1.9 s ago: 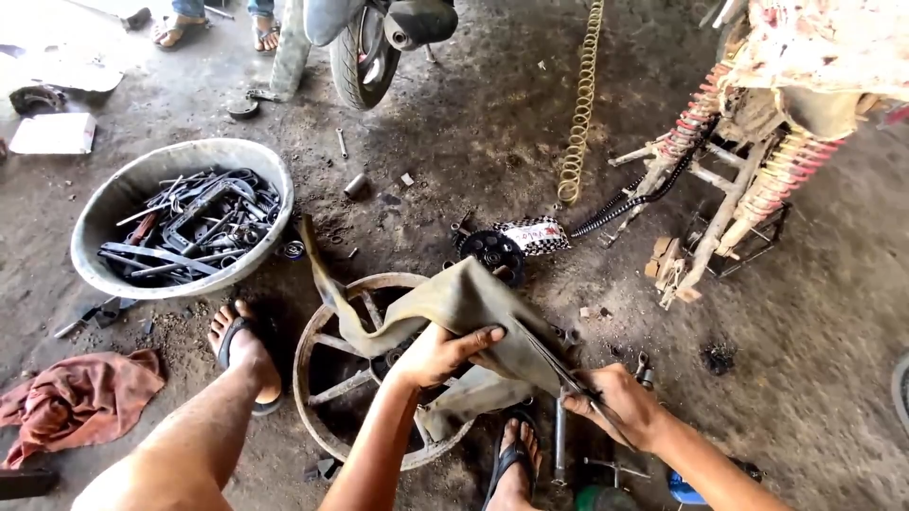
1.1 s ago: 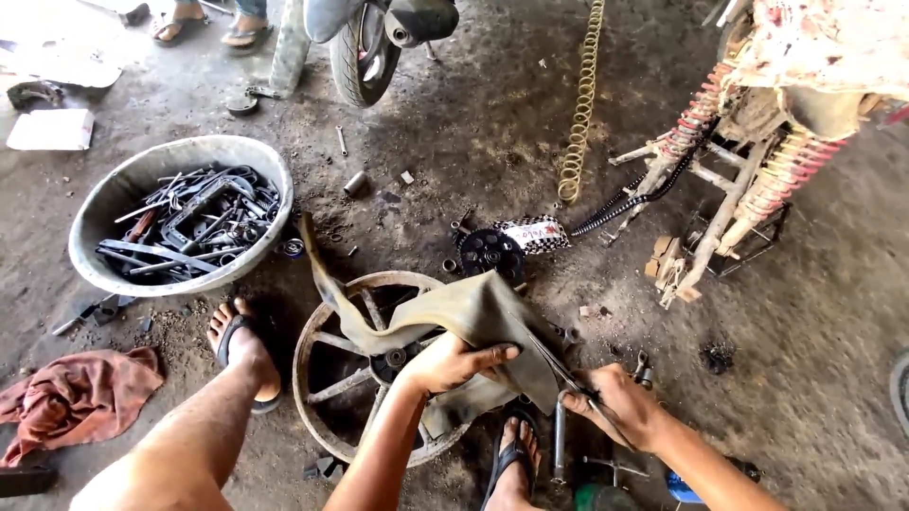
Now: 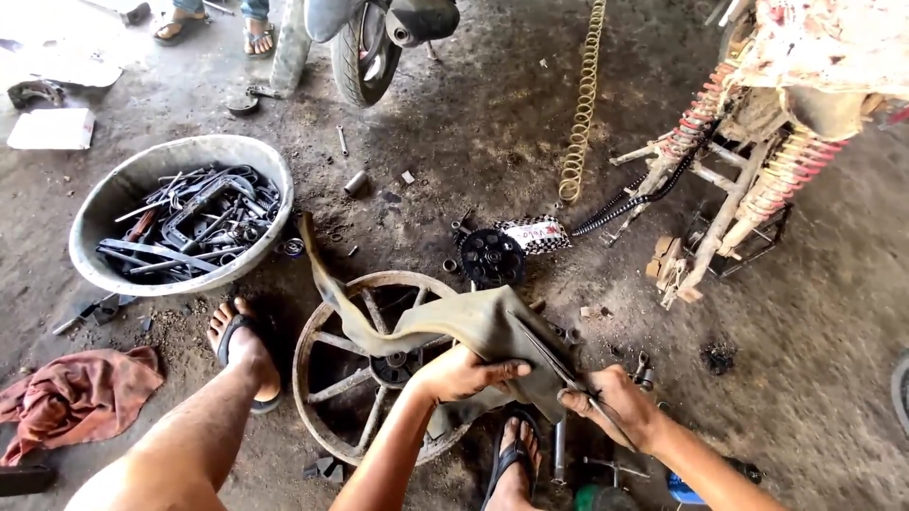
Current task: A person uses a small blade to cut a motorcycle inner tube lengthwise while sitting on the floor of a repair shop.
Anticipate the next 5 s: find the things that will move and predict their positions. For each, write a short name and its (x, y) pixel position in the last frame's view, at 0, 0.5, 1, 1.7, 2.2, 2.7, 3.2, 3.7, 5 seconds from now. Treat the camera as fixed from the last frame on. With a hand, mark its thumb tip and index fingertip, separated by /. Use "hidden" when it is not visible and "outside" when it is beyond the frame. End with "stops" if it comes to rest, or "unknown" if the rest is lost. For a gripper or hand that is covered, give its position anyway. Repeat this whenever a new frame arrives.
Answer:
left hand: (519, 373)/(515, 371) (469, 314)/(476, 305) (481, 329)/(482, 318) (484, 332)/(478, 299) (499, 343)/(492, 311) (509, 352)/(507, 353) (508, 355)/(508, 355) (467, 309)/(460, 291) (494, 327)/(486, 305)
right hand: (565, 400)/(582, 410) (566, 399)/(579, 417) (561, 402)/(583, 411) (556, 398)/(561, 412) (559, 396)/(563, 414) (564, 400)/(579, 414) (557, 401)/(576, 415) (564, 407)/(573, 417) (561, 397)/(570, 407)

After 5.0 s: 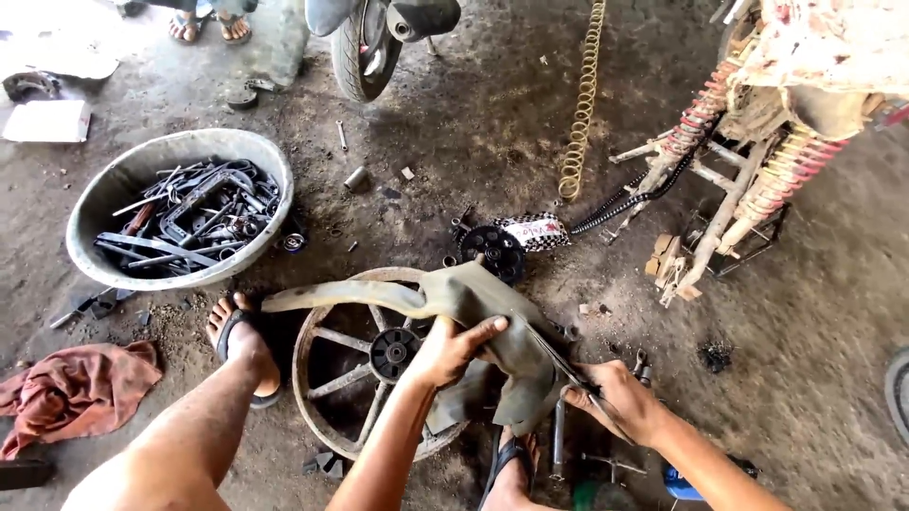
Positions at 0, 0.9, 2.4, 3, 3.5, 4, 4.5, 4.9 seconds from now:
gray rubber inner tube: (480, 302) (488, 311) (497, 322) (482, 307) (476, 304) (491, 309) (490, 296) (489, 297)
left hand: (497, 324)/(488, 301) (508, 338)/(489, 343) (484, 328)/(512, 331) (457, 293)/(474, 281) (451, 285)/(453, 276) (483, 297)/(473, 283) (486, 313)/(463, 305) (484, 315)/(455, 305)
right hand: (563, 395)/(571, 405) (559, 394)/(572, 408) (561, 394)/(578, 410) (565, 394)/(575, 406) (556, 400)/(570, 408) (555, 403)/(568, 412) (554, 387)/(545, 382) (552, 392)/(537, 380)

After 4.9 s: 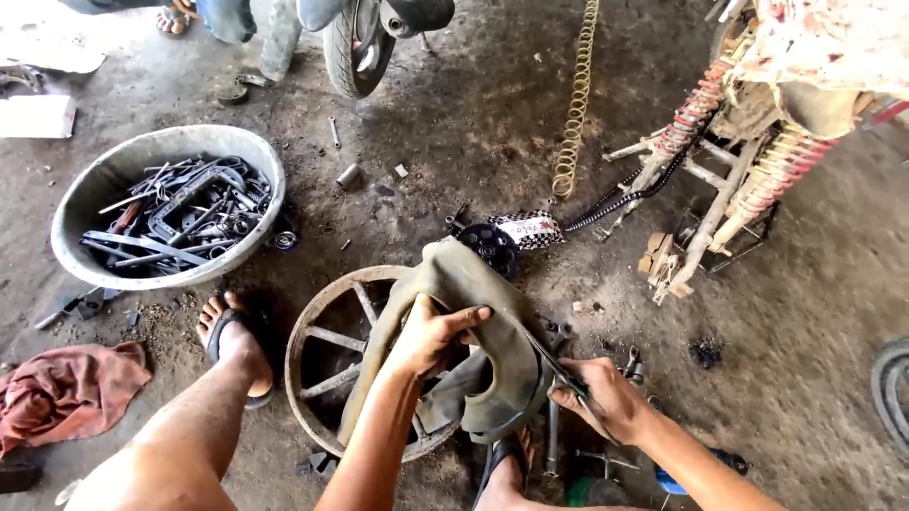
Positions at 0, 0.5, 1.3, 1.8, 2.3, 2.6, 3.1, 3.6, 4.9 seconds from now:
gray rubber inner tube: (486, 295) (486, 296) (489, 304) (493, 308) (490, 308) (491, 311) (492, 319) (477, 299) (475, 306)
left hand: (480, 314)/(452, 304) (485, 318)/(461, 304) (500, 334)/(474, 291) (510, 341)/(482, 301) (507, 341)/(481, 306) (511, 349)/(487, 332) (463, 305)/(480, 298) (488, 322)/(451, 263) (493, 340)/(461, 280)
right hand: (548, 391)/(533, 379) (552, 389)/(562, 402) (553, 387)/(545, 388) (556, 386)/(577, 396) (548, 385)/(556, 395) (551, 384)/(586, 393) (551, 382)/(551, 390) (545, 393)/(543, 394) (552, 388)/(560, 397)

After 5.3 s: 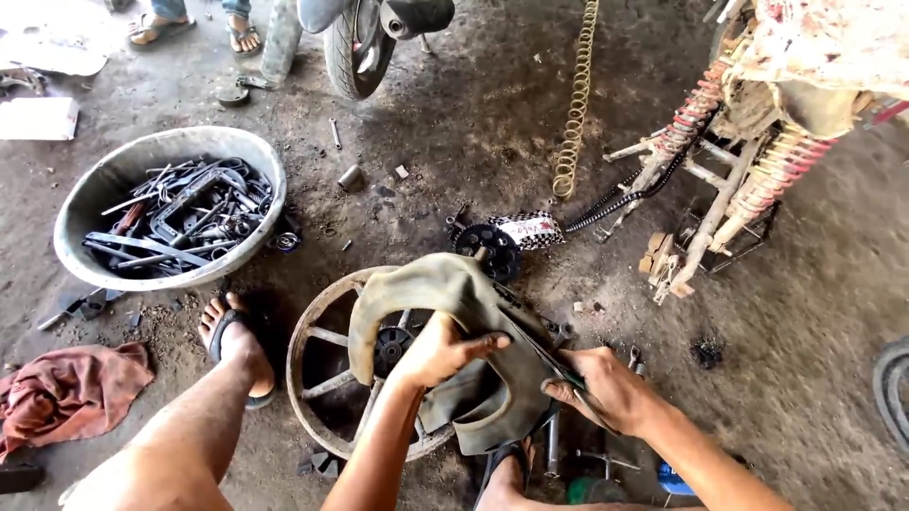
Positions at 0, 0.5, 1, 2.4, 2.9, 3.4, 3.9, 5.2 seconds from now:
dark metal scissors: (568, 373) (569, 374) (562, 378) (557, 372) (558, 372) (555, 364) stops
left hand: (497, 342)/(477, 308) (497, 344)/(479, 310) (461, 297)/(443, 264) (478, 299)/(475, 294) (457, 289)/(460, 297) (466, 319)/(466, 313) (465, 320)/(466, 311) (475, 326)/(479, 324)
right hand: (544, 384)/(547, 390) (545, 382)/(543, 375) (545, 389)/(555, 397) (536, 381)/(535, 383) (538, 383)/(556, 396) (535, 373)/(552, 388) (536, 371)/(531, 375) (529, 368)/(544, 382)

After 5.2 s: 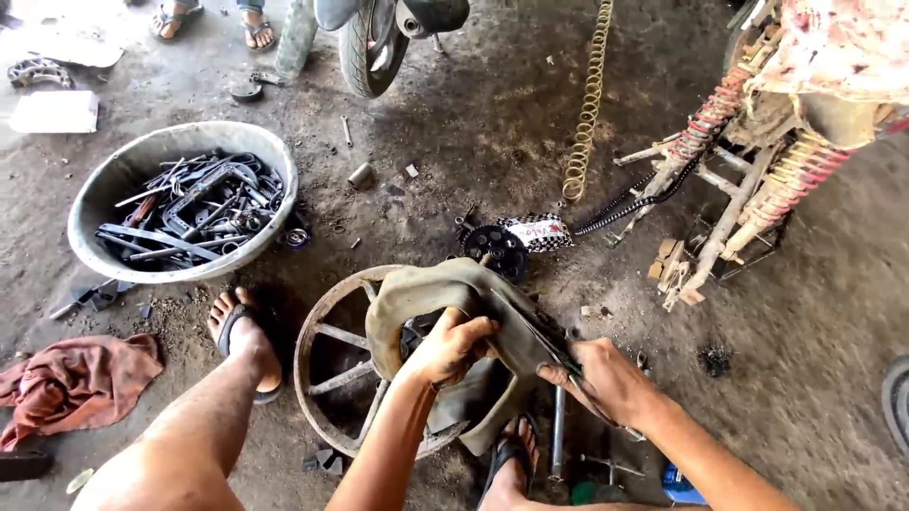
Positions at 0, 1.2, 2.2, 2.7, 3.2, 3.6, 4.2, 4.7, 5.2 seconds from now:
gray rubber inner tube: (486, 299) (457, 283) (469, 293) (478, 299) (478, 299) (481, 302) (480, 301) (474, 299) (472, 297)
left hand: (487, 326)/(491, 324) (442, 264)/(418, 256) (461, 280)/(449, 267) (467, 285)/(465, 283) (467, 285)/(465, 284) (472, 288)/(469, 308) (471, 288)/(467, 295) (449, 278)/(476, 289) (442, 277)/(475, 293)
right hand: (540, 370)/(555, 384) (553, 386)/(565, 391) (547, 377)/(554, 385) (546, 378)/(530, 362) (546, 380)/(547, 384) (551, 383)/(549, 382) (545, 376)/(551, 387) (542, 374)/(559, 388) (544, 374)/(562, 388)

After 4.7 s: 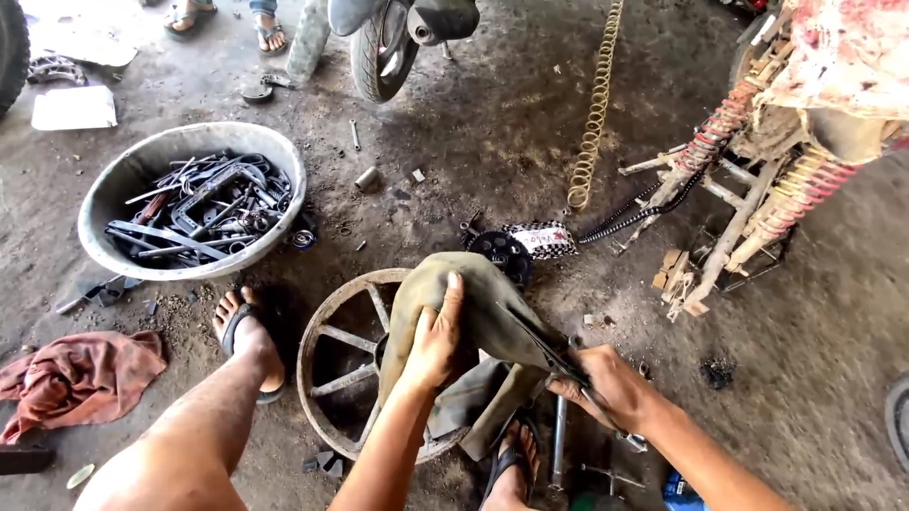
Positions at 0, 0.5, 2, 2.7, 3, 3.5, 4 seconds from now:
left hand: (457, 281)/(484, 293) (450, 280)/(482, 297) (455, 293)/(485, 302) (476, 303)/(468, 279) (478, 306)/(466, 283) (476, 303)/(466, 285) (491, 313)/(481, 277)
right hand: (547, 379)/(563, 394) (549, 380)/(567, 394) (546, 375)/(554, 387) (544, 383)/(548, 373) (550, 383)/(566, 391) (552, 380)/(564, 393) (555, 378)/(574, 386)

